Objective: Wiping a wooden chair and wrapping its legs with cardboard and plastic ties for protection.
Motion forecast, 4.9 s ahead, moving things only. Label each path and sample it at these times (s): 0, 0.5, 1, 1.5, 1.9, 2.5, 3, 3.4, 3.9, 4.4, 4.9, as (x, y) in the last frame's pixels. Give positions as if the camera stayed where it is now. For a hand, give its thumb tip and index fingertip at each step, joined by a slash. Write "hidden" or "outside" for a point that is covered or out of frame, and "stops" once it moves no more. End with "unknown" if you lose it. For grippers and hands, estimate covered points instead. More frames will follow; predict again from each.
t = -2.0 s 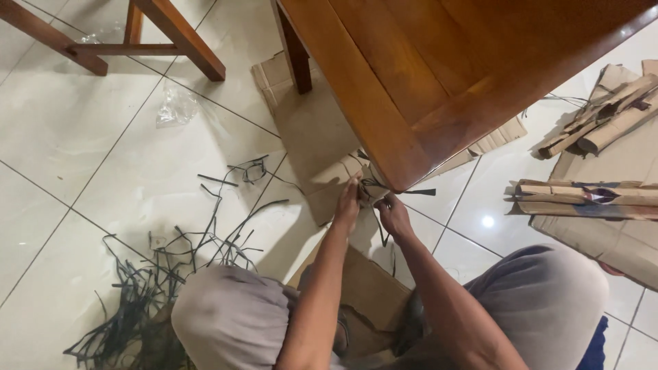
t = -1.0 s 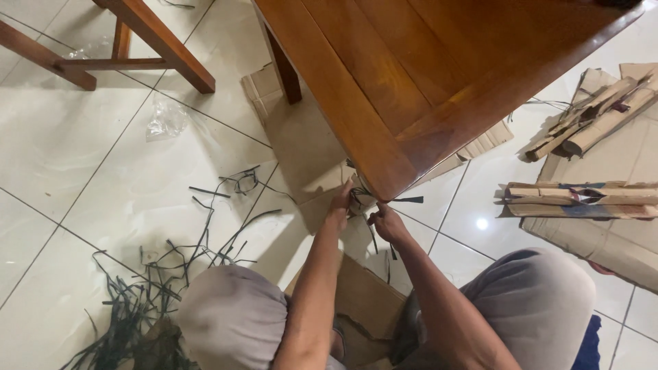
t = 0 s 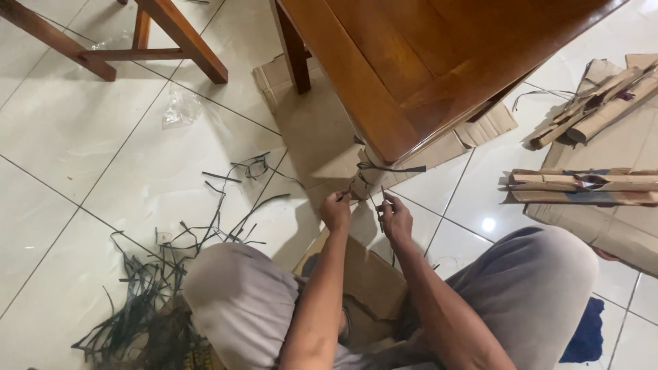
black plastic tie: (372, 201) (371, 199) (373, 204) (371, 207) (371, 208) (367, 208) (367, 208) (366, 206) (363, 207) stops
left hand: (348, 195)/(347, 194) (347, 197)/(349, 200) (360, 214)/(362, 214) (370, 210)/(371, 211) (371, 209)/(371, 209) (366, 220)/(369, 211) (362, 209)/(363, 209) (363, 209)/(362, 210) (357, 201)/(360, 207) (360, 205)/(361, 206) (360, 211)/(360, 205)
right hand: (385, 204)/(383, 196) (386, 209)/(383, 204) (388, 206)/(387, 204) (374, 221)/(375, 223) (371, 225)/(369, 225) (369, 208)/(369, 202) (370, 211)/(366, 207) (368, 210)/(365, 210) (365, 211)/(366, 212) (362, 209)/(363, 209) (365, 214)/(363, 211)

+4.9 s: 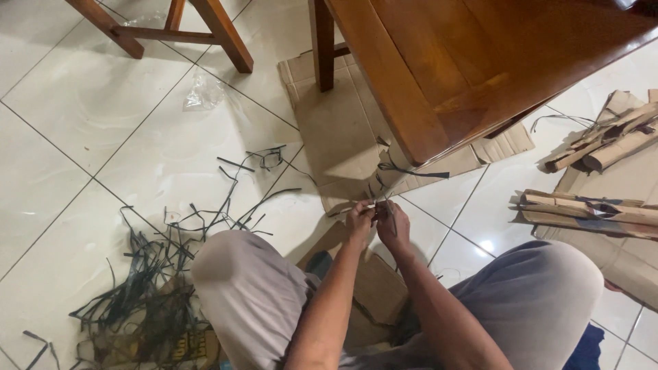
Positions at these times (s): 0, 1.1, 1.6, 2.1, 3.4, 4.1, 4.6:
black plastic tie: (375, 206) (379, 201) (386, 197) stops
left hand: (374, 209)/(374, 204) (362, 198)/(358, 193) (375, 199)/(367, 182) (373, 200)/(364, 184) (383, 205)/(384, 205) stops
right hand: (381, 212)/(378, 209) (394, 209)/(391, 207) (388, 206)/(386, 200) stops

